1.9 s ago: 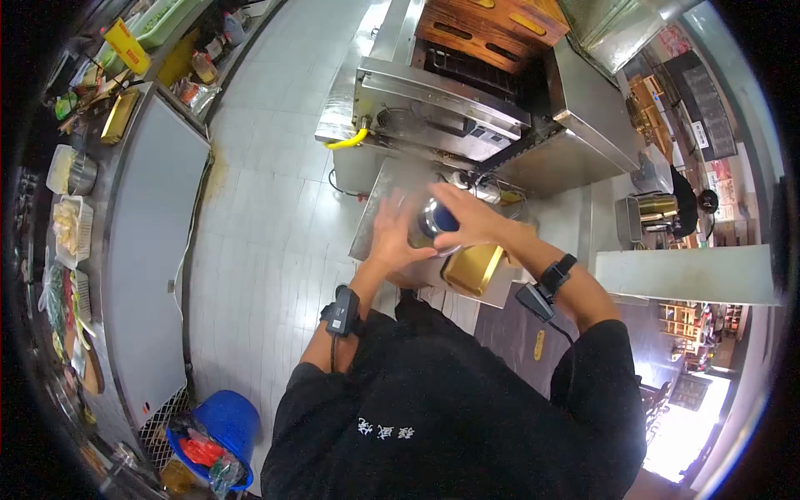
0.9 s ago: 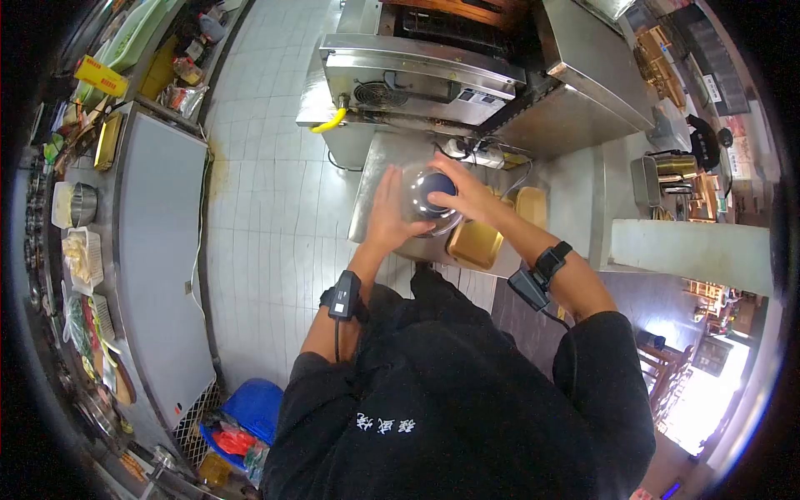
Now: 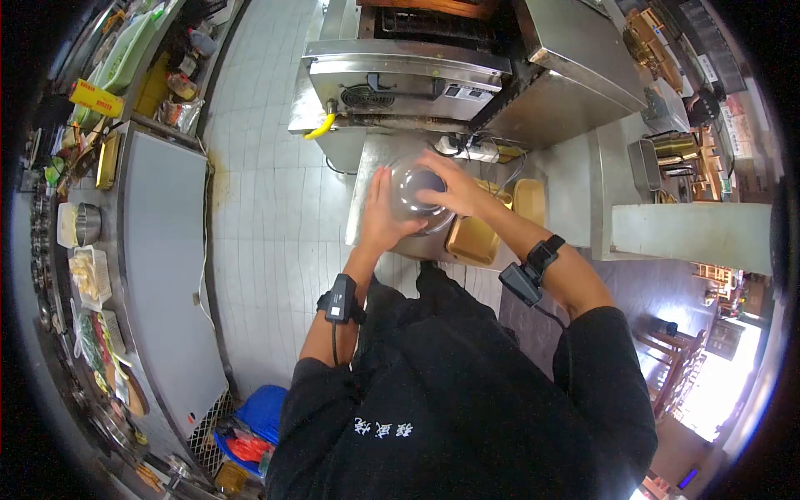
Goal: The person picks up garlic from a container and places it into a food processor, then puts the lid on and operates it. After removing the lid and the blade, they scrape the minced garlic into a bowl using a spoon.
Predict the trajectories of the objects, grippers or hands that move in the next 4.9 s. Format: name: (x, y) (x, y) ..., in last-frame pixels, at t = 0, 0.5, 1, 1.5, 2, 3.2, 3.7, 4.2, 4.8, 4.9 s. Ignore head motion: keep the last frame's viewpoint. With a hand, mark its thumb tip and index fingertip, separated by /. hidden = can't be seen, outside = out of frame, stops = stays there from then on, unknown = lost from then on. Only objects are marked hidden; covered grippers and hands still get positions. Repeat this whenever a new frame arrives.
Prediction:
steel food processor bowl: (418, 207) (418, 207) (418, 207) (418, 207) (409, 207) (403, 213) stops
left hand: (421, 222)/(387, 170) (422, 222)/(388, 169) (420, 222)/(386, 171) (419, 220)/(380, 174) (408, 215)/(382, 191) (390, 211)/(372, 194) (390, 217)/(372, 203) (389, 214)/(364, 197) stops

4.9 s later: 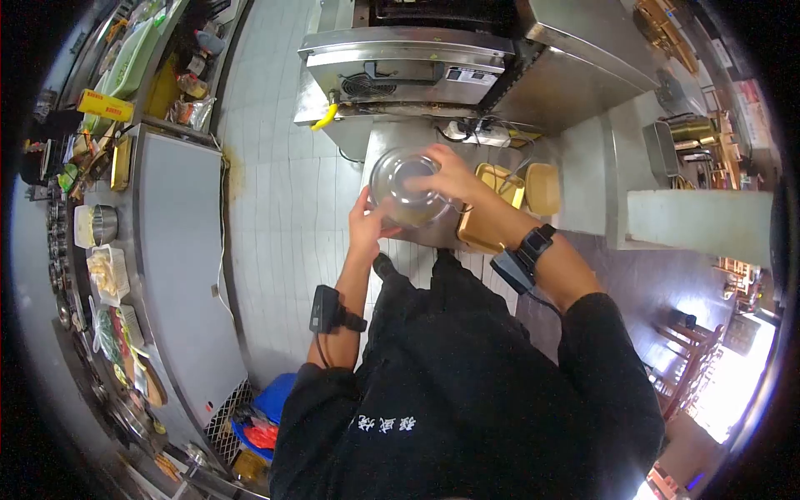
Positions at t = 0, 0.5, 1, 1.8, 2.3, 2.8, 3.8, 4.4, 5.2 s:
dark blue food processor motor unit: (416, 182) (420, 189) (415, 176) (414, 178) (407, 190) (457, 163) (514, 179) (467, 180) (473, 172)
clear plastic food processor lid: (410, 187) (413, 194) (407, 181) (406, 185) (403, 191) (407, 185) (361, 162) (355, 187) (409, 178)
left hand: (389, 200)/(373, 186) (395, 209)/(371, 195) (389, 200)/(371, 187) (389, 198)/(368, 189) (391, 198)/(364, 187) (418, 225)/(404, 195) (322, 189)/(344, 175) (325, 223)/(343, 203) (424, 222)/(413, 196)
right hand: (410, 186)/(416, 154) (417, 192)/(417, 153) (414, 186)/(416, 157) (406, 184)/(409, 145) (416, 201)/(383, 173) (463, 178)/(456, 126) (512, 194)/(529, 152) (461, 183)/(463, 152) (489, 126)/(488, 120)

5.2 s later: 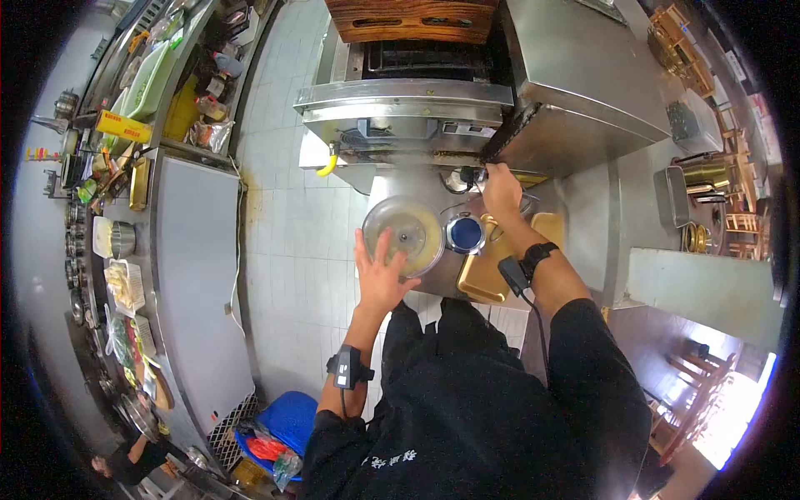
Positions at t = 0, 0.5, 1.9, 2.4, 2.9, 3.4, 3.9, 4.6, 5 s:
dark blue food processor motor unit: (465, 234) (465, 234) (464, 238) (455, 237) (175, 235) (175, 150) (207, 51) outside outside
left hand: (415, 280)/(404, 257) (460, 291)/(460, 284) (473, 264)/(461, 242) (457, 302)/(463, 289) (278, 308)/(282, 296) (204, 209)/(208, 205) (203, 91)/(206, 90) (239, 32)/(240, 33) (263, 29)/(262, 31)
right hand: (490, 178)/(489, 171) (499, 179)/(505, 171) (464, 245)/(465, 208) (474, 243)/(464, 196) (224, 239)/(204, 149) (189, 159)/(195, 131) (215, 62)/(227, 44) outside outside

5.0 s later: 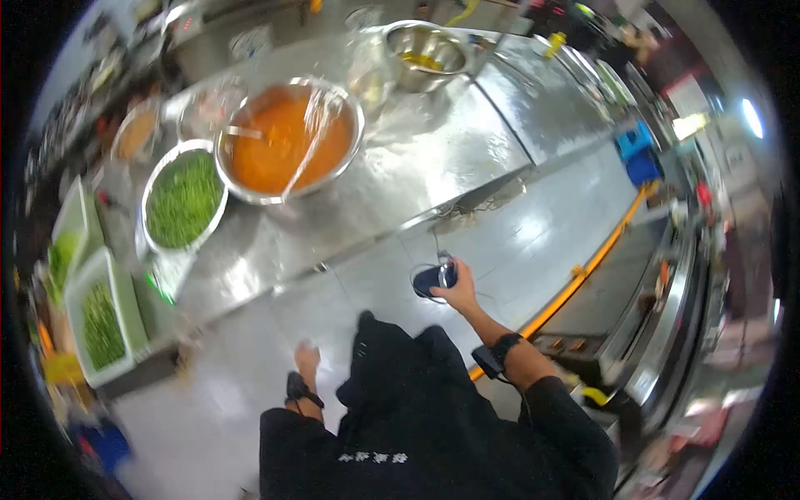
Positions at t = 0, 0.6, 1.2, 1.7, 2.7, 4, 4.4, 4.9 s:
dark blue food processor motor unit: (435, 280) (425, 203) (397, 183) hidden hidden hidden hidden hidden
left hand: (311, 348)/(310, 344) (386, 319)/(372, 316) (378, 367)/(369, 368) (383, 366)/(375, 366) outside outside outside unknown
right hand: (433, 291)/(451, 260) (427, 200)/(433, 183) (396, 185)/(394, 166) (423, 232)/(417, 221) (189, 426)/(187, 422) unknown

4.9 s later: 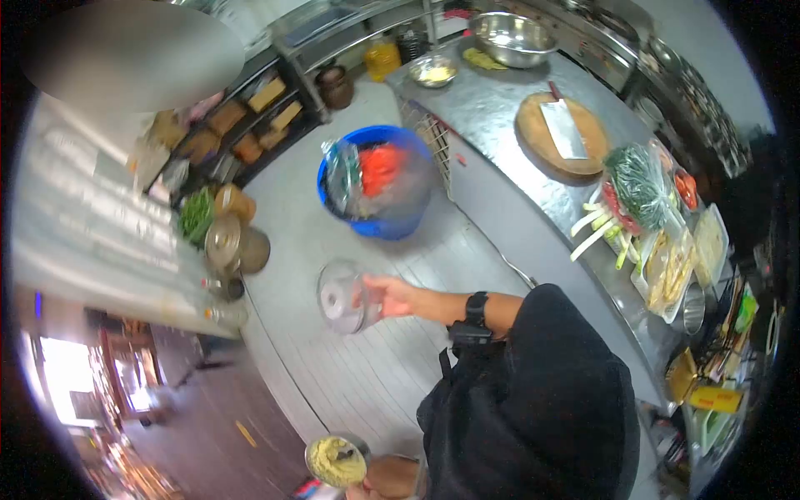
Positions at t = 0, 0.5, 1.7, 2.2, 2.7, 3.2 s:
clear plastic food processor lid: (349, 296) (525, 113) (549, 129) stops
steel food processor bowl: (338, 460) (366, 172) (460, 66) (462, 62) (493, 61) (487, 64)
food processor blade: (344, 455) (366, 189) (468, 101) (481, 96) (535, 102) (555, 113)
left hand: (340, 451)/(340, 450) (343, 214)/(335, 215) (448, 109)/(443, 107) (449, 108)/(444, 104) (460, 111)/(456, 106) (447, 110)/(443, 107)
right hand: (367, 277)/(357, 291) (546, 118)/(532, 120) (478, 108)/(480, 113) (491, 99)/(493, 109) (534, 109)/(527, 119) (560, 120)/(549, 130)

